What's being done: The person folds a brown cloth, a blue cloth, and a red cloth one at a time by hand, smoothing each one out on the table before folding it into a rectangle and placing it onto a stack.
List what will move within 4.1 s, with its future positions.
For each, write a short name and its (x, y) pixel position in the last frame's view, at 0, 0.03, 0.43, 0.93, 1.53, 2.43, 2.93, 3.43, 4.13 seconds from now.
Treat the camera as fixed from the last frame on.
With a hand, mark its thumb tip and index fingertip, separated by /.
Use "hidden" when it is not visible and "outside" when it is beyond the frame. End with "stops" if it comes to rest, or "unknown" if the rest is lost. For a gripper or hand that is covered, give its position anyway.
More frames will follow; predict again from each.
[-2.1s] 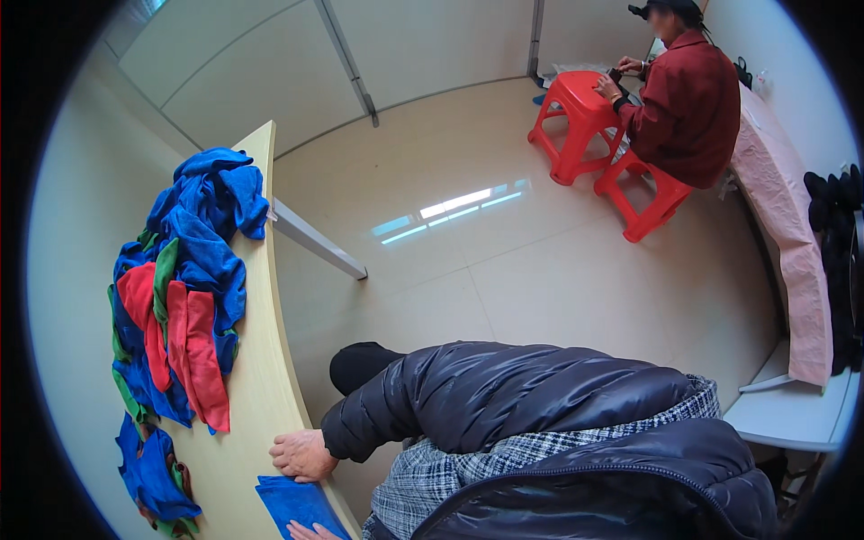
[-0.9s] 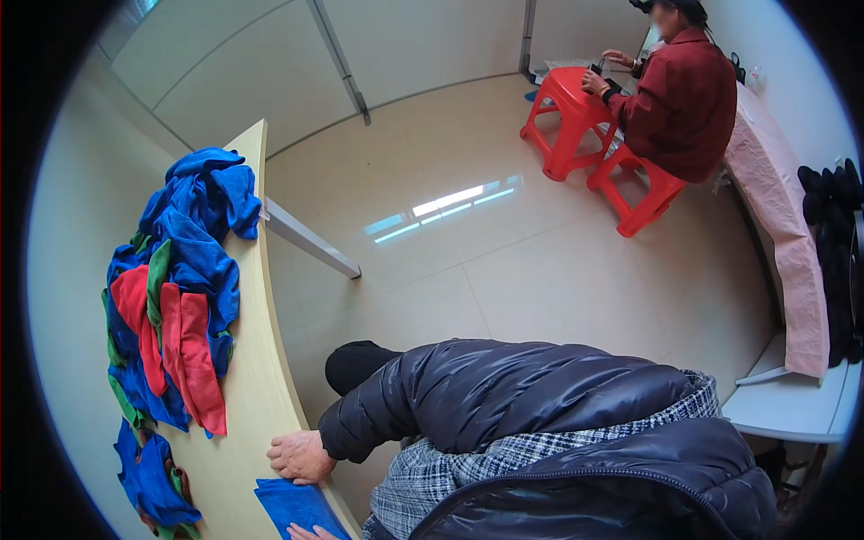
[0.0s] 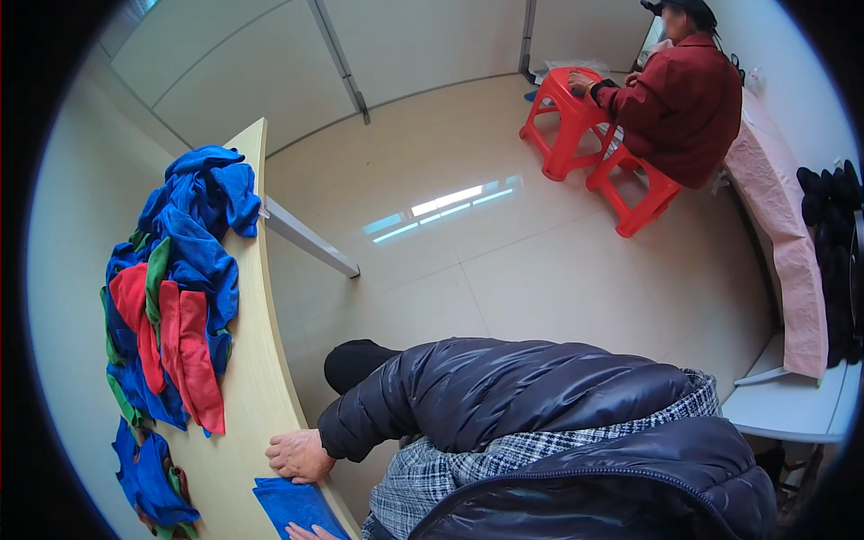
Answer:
right hand: (299, 485)/(295, 474) (299, 485)/(294, 474) (299, 485)/(294, 473) (298, 485)/(293, 474) (300, 487)/(294, 476) (302, 526)/(278, 517) (284, 495)/(260, 485) (313, 520)/(288, 514) (299, 516)/(273, 509)

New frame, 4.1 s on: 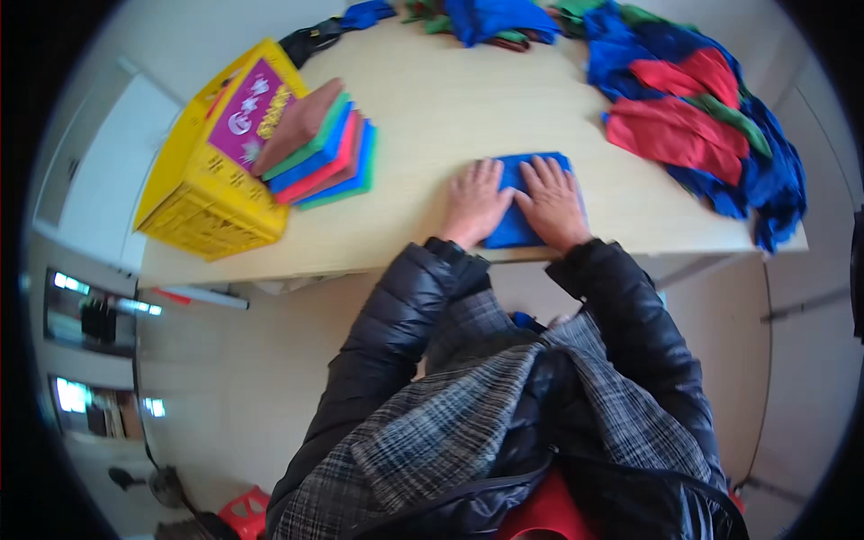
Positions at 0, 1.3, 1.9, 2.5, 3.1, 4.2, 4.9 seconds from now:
folded blue cloth: (521, 200) (477, 246) (326, 158) (300, 110) stops
left hand: (509, 191)/(493, 161) (446, 254)/(458, 257) (304, 133)/(329, 118) (275, 123)/(282, 124) (275, 94)/(271, 88) (380, 203)/(367, 187) (432, 233)/(433, 225)
right hand: (518, 193)/(528, 162) (479, 243)/(482, 202) (533, 220)/(534, 202) (535, 223)/(536, 200) (535, 224)/(534, 200) (543, 214)/(540, 193) (593, 185)/(592, 182)

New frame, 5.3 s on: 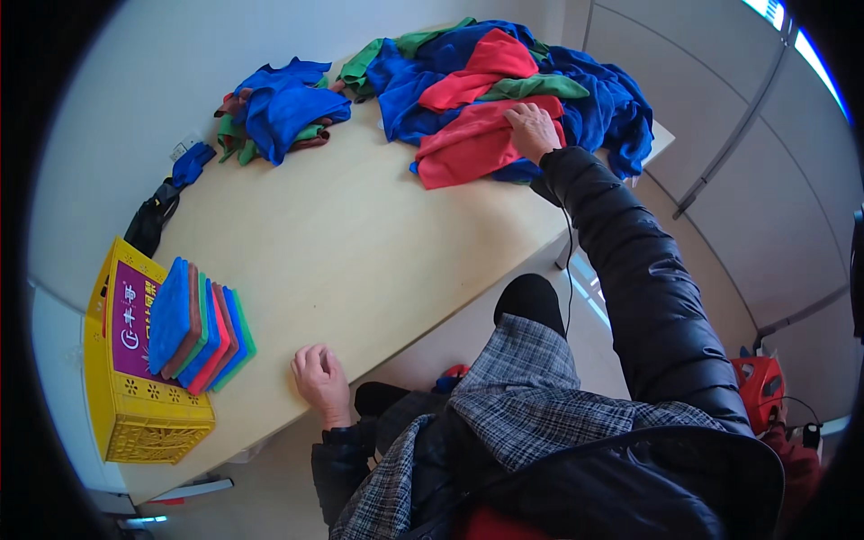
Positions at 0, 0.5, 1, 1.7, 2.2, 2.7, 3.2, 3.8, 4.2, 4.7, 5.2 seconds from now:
red cloth: (483, 140) (467, 138) (387, 267) (320, 291) (286, 287) (347, 322) (313, 297) (291, 361) (312, 298) (289, 215) (367, 306)
left hand: (328, 355)/(323, 350) (330, 354)/(320, 348) (344, 307)/(328, 293) (195, 236)/(192, 225) (125, 230)/(123, 214) (303, 222)/(298, 190) (174, 178)/(178, 159) (49, 266)/(54, 248) (86, 239)/(87, 231) (109, 327)/(111, 310) (227, 422)/(229, 415)
right hand: (509, 128)/(504, 116) (468, 99)/(466, 95) (355, 196)/(352, 198) (384, 202)/(380, 204) (389, 187)/(386, 195) (311, 194)/(310, 212) (371, 330)/(356, 315) (513, 372)/(484, 363) (549, 222)/(541, 220) (573, 110)/(565, 106) (558, 242)/(552, 239)

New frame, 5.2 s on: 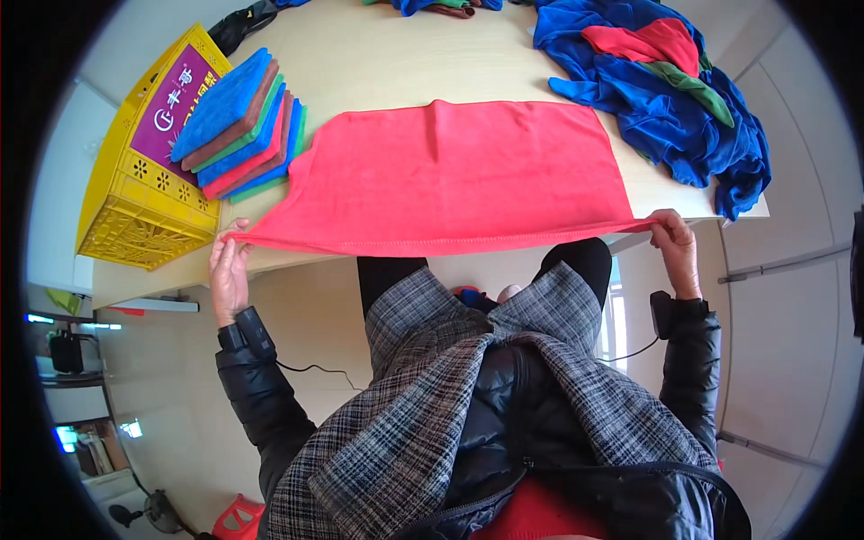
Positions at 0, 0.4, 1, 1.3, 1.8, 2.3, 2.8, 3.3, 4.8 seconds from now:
red cloth: (452, 178) (445, 168) (439, 148) (454, 168) (458, 186) (454, 179) (459, 190) (459, 189) (502, 78)
left hand: (229, 238)/(234, 231) (133, 190)/(138, 175) (217, 86)/(219, 88) (313, 79)/(316, 83) (473, 165)/(462, 165) (482, 193)/(480, 180) (419, 88)/(414, 90) (435, 102)/(425, 105) outside
right hand: (653, 227)/(650, 221) (753, 160)/(742, 154) (656, 80)/(650, 84) (578, 96)/(573, 103) (483, 167)/(477, 170) (489, 179)/(482, 184) (494, 205)/(489, 205) (491, 222)/(490, 218) (720, 37)/(701, 25)

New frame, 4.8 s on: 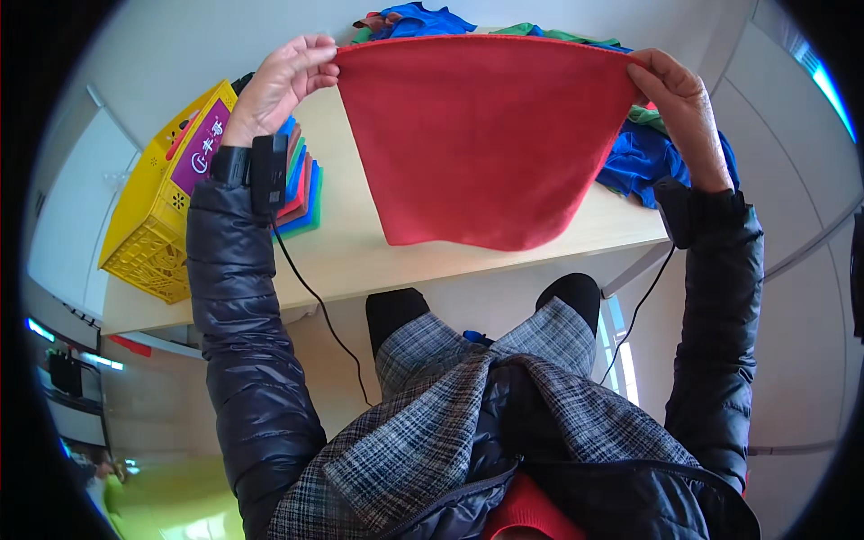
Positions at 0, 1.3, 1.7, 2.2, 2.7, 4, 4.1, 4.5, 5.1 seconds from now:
red cloth: (479, 139) (469, 206) (463, 206) (458, 217) (458, 217) (458, 217) (458, 217) (458, 217) (457, 225)
left hand: (326, 49)/(336, 42) (469, 138)/(467, 131) (391, 257)/(387, 239) (398, 290)/(389, 254) (400, 275)/(391, 266) (387, 198)/(375, 174) (399, 220)/(386, 188) (409, 287)/(398, 244) (367, 289)/(375, 275)
right hand: (630, 67)/(617, 62) (535, 256)/(529, 261) (551, 252)/(546, 258) (537, 263)/(544, 235) (513, 252)/(511, 225) (492, 182)/(503, 169) (498, 192)/(510, 164) (514, 244)/(520, 209) (552, 258)/(541, 244)

